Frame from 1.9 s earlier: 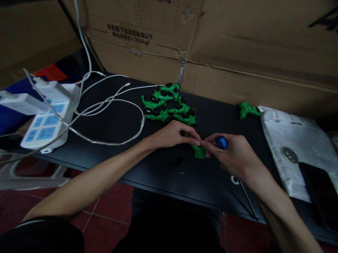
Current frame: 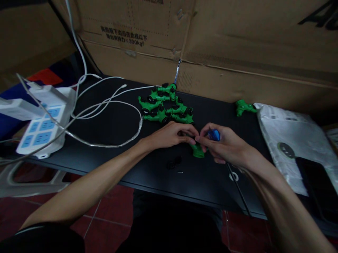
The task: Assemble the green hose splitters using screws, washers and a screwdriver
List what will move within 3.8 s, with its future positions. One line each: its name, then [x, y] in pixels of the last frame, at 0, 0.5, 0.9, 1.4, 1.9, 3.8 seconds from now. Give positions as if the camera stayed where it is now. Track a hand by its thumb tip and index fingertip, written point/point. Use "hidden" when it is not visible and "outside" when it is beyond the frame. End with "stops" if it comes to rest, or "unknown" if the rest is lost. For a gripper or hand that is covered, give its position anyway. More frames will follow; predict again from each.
blue-handled screwdriver: [213, 136] [222, 136] [239, 151] [245, 148] [252, 132] [236, 131]
green hose splitter: [197, 148] [200, 147] [202, 148] [203, 147] [205, 145] hidden
left hand: [197, 144]/[200, 139] [198, 143]/[200, 139] [186, 145]/[192, 147] [186, 150]/[189, 156] [191, 131]/[198, 132] unknown
right hand: [190, 137]/[200, 137] [202, 135]/[203, 139] [208, 149]/[209, 153] [216, 144]/[213, 150] [234, 119]/[224, 129] [227, 129]/[214, 135]

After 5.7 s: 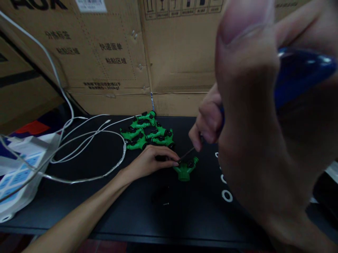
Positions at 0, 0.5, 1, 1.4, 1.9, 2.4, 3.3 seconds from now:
blue-handled screwdriver: hidden hidden [190, 97] [180, 95] [187, 95] [189, 99] [189, 94]

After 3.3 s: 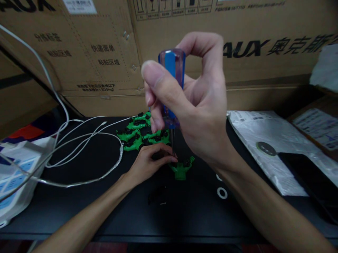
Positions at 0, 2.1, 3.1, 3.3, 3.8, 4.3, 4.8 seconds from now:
blue-handled screwdriver: [172, 98] hidden [180, 104] [180, 105] [182, 109] [184, 105] [190, 107]
left hand: [176, 159]/[175, 157] [182, 170]/[184, 161] [182, 171]/[182, 162] stops

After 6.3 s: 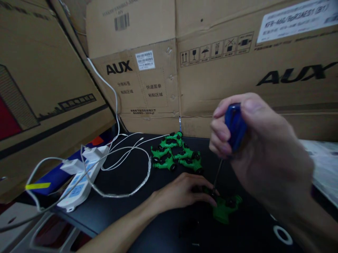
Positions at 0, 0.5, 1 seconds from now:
blue-handled screwdriver: [232, 137] [229, 145] [218, 145]
right hand: [235, 99]/[224, 119] [212, 116]/[239, 111] [205, 127]/[228, 119]

